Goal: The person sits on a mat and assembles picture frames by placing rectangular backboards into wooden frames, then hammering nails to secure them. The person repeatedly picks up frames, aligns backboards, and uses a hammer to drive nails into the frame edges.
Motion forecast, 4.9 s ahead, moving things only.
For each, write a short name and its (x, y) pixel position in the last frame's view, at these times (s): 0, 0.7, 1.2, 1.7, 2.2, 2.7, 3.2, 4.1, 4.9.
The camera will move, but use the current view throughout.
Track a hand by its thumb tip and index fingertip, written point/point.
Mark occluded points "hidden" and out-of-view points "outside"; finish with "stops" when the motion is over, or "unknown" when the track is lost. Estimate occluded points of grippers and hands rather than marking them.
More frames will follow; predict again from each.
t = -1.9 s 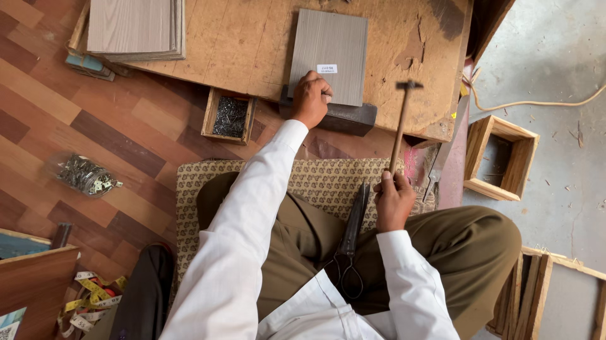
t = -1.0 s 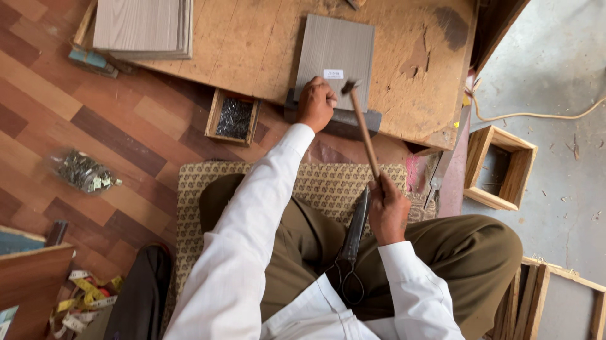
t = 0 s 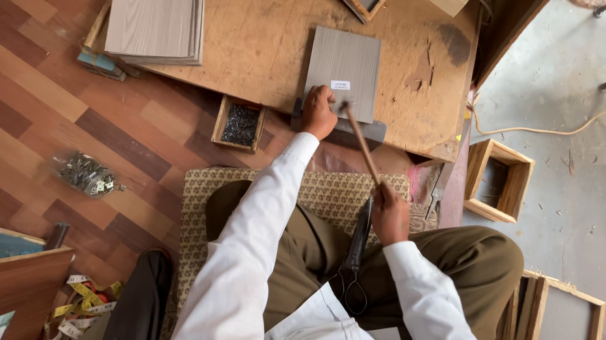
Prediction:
wooden-handled hammer: (364, 149) (382, 153) (400, 168) stops
wooden frame with labeled backboard: (343, 74) (340, 74) (375, 87) (448, 149) outside (596, 335) stops
open wooden frame: (499, 180) (499, 180) (499, 180) (499, 180) (499, 180) (499, 180) (498, 180) (455, 105) (386, 119)
left hand: (327, 107)/(331, 97) (315, 106)/(301, 97) (344, 125)/(337, 114) (338, 151)/(341, 136) (300, 132)/(298, 123) (288, 130)/(286, 120) (298, 140)/(296, 133) (315, 120)/(328, 115) (316, 128)/(319, 117)
right hand: (376, 189)/(376, 187) (379, 189)/(371, 188) (383, 164)/(413, 146) (483, 187)/(480, 194) outside (547, 262)/(558, 245) (468, 217)/(474, 200) (521, 135)/(508, 122) (453, 133)/(437, 128)

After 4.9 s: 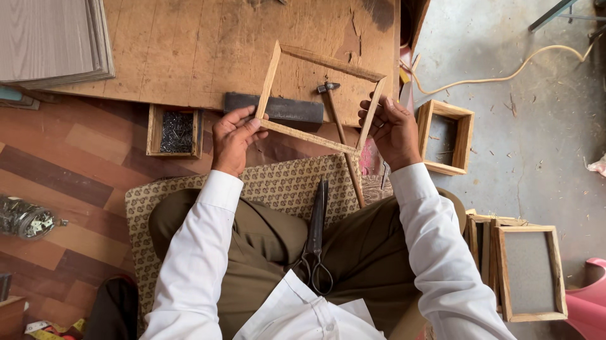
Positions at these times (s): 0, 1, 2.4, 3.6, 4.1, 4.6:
open wooden frame: (321, 98) (318, 107) (260, 85) (261, 86) (263, 86) (257, 89)
light wood-grain backboard: (45, 36) (45, 36) (38, 29) (30, 28) (20, 37) (187, 19)
left hand: (256, 121)/(257, 108) (237, 109)/(243, 99) (108, 68)/(92, 78) (78, 69)/(56, 79) (58, 82)/(55, 88) (163, 91)/(159, 87)
right hand: (390, 100)/(375, 98) (381, 115)/(389, 100) (308, 123)/(307, 96) (306, 123)/(308, 99) (307, 121)/(311, 99) (314, 101)/(321, 82)

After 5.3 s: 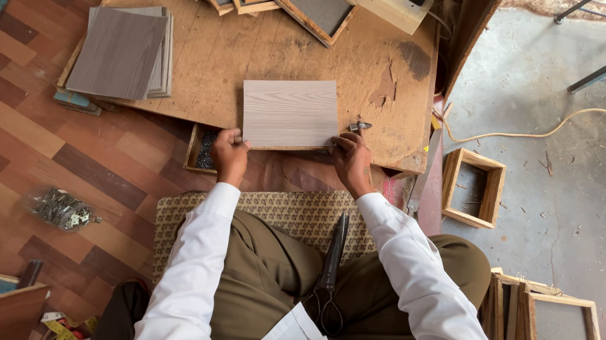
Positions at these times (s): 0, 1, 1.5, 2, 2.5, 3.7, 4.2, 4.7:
wooden-handled hammer: (361, 130) (361, 130) (361, 130) (361, 130) (361, 130) (363, 172) (349, 177) (366, 164)
left hand: (249, 143)/(240, 132) (250, 138)/(249, 131) (215, 160)/(220, 155) (224, 155)/(223, 155) (258, 124)/(262, 120) (326, 138)/(326, 139) (324, 137)/(326, 138) (315, 140)/(312, 139)
right hand: (335, 148)/(335, 137) (334, 143)/(334, 138) (337, 142)/(336, 138) (337, 141)/(337, 138) (335, 141)/(336, 138) (363, 209)/(357, 208) (362, 218)/(368, 208) (368, 216)/(373, 204)

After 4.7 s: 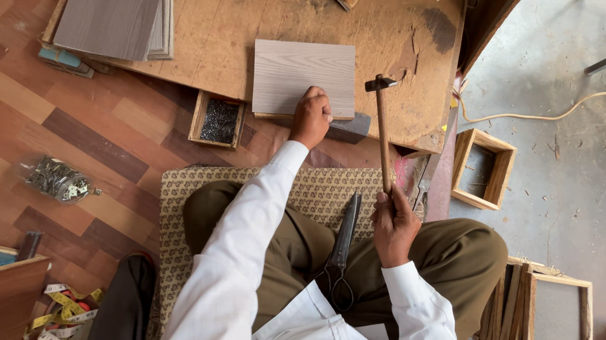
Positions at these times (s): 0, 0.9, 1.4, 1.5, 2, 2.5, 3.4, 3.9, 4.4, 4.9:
wooden-handled hammer: (384, 142) (358, 145) (356, 157) (360, 156) (356, 150) (345, 145) (348, 146) (355, 147) (342, 149) (341, 147)
open wooden frame: (304, 82) (303, 81) (303, 81) (304, 82) (327, 78) stops
light wood-grain backboard: (304, 78) (303, 77) (304, 77) (304, 77) (327, 75) stops
left hand: (326, 114)/(324, 113) (328, 113)/(330, 119) (322, 114)/(326, 114) (303, 114)/(309, 106) (290, 106)/(288, 93) (283, 105)/(281, 95) (230, 128)/(232, 121) (219, 111)/(222, 111) (271, 95)/(277, 88) (289, 99)/(291, 100)
right hand: (380, 195)/(386, 183) (370, 196)/(374, 188) (367, 193)/(372, 186) (365, 193)/(370, 188) (358, 187)/(364, 182) (346, 187)/(347, 179) (340, 200)/(343, 177) (338, 184)/(338, 184) (348, 184)/(351, 178) (347, 185)/(350, 179)

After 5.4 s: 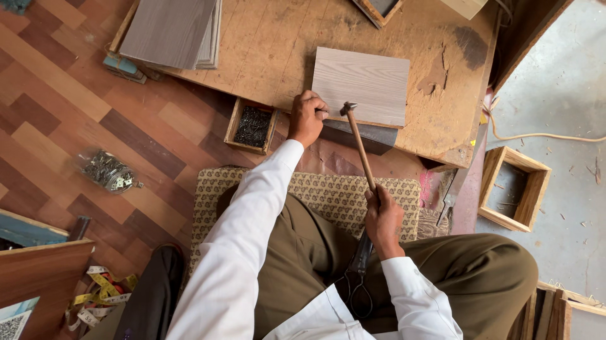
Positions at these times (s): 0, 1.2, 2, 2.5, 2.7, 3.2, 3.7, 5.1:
wooden-handled hammer: (362, 151) (352, 150) (430, 149) (446, 161) stops
light wood-grain backboard: (361, 86) (359, 83) (355, 82) (369, 122) (357, 114) (372, 109) (369, 107) (352, 90)
left hand: (323, 113)/(325, 112) (316, 109)/(315, 106) (312, 106)/(306, 93) (320, 121)/(312, 113) (323, 143)/(321, 136) (322, 109)/(314, 104) (322, 114)/(318, 114) (280, 100)/(279, 104)
right hand: (369, 192)/(375, 185) (367, 186)/(372, 177) (415, 181)/(407, 179) (368, 179)/(381, 170) (377, 158)/(394, 146) (388, 160)/(394, 154) (398, 153)/(402, 149) (390, 127)/(397, 116)

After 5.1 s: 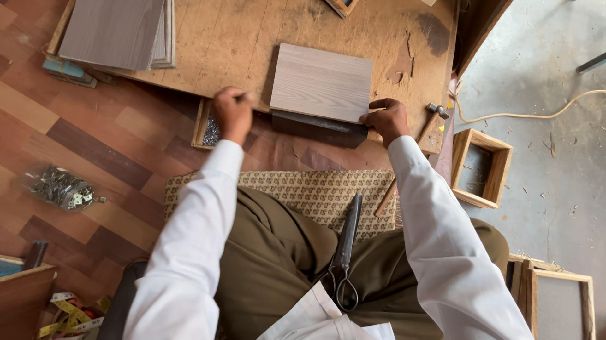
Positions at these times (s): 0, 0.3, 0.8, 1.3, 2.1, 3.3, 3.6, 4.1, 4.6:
wooden-handled hammer: (419, 146) (419, 146) (419, 146) (419, 146) (419, 146) (375, 156) (378, 152) (386, 138) (375, 158)
left hand: (248, 97)/(248, 101) (229, 135)/(233, 126) (224, 125)/(225, 128) (223, 122)/(224, 121) (348, 112)/(349, 110) (347, 113)/(348, 116) (347, 113)/(347, 117) (338, 105)/(341, 105) (343, 104)/(343, 107)
right hand: (362, 118)/(368, 106) (360, 117)/(366, 107) (360, 117)/(365, 108) (359, 116)/(364, 109) (359, 118)/(365, 111) (376, 206)/(383, 191) (379, 205)/(387, 192) (388, 198)/(397, 181) (378, 204)/(382, 195)

